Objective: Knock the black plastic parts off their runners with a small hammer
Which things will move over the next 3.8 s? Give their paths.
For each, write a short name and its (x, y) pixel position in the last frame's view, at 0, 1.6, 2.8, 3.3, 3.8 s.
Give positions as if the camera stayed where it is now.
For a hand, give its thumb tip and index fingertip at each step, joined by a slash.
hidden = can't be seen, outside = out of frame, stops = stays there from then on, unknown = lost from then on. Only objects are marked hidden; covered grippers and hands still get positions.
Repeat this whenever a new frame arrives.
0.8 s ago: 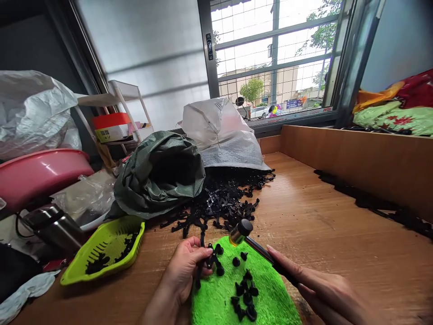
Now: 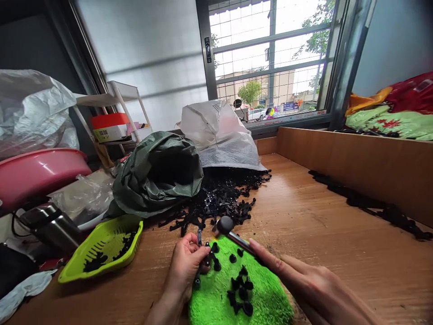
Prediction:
small hammer with black handle: (244, 245) (254, 257) hidden hidden (276, 254)
bunch of black plastic runners: (206, 259) (219, 263) (223, 234) stops
left hand: (212, 245)/(200, 244) (228, 255)/(229, 264) (226, 229)/(220, 226) (233, 233)/(223, 232) (235, 234)/(221, 234)
right hand: (279, 282)/(246, 249) (306, 289)/(269, 250) unknown

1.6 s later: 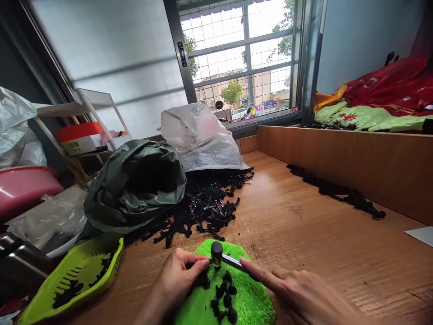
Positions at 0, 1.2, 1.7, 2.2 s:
small hammer with black handle: (233, 263) hidden hidden (254, 256)
bunch of black plastic runners: (202, 274) (205, 242) stops
left hand: (211, 263)/(214, 272) (208, 236)/(203, 233) (215, 239)/(206, 239) (217, 240)/(204, 242)

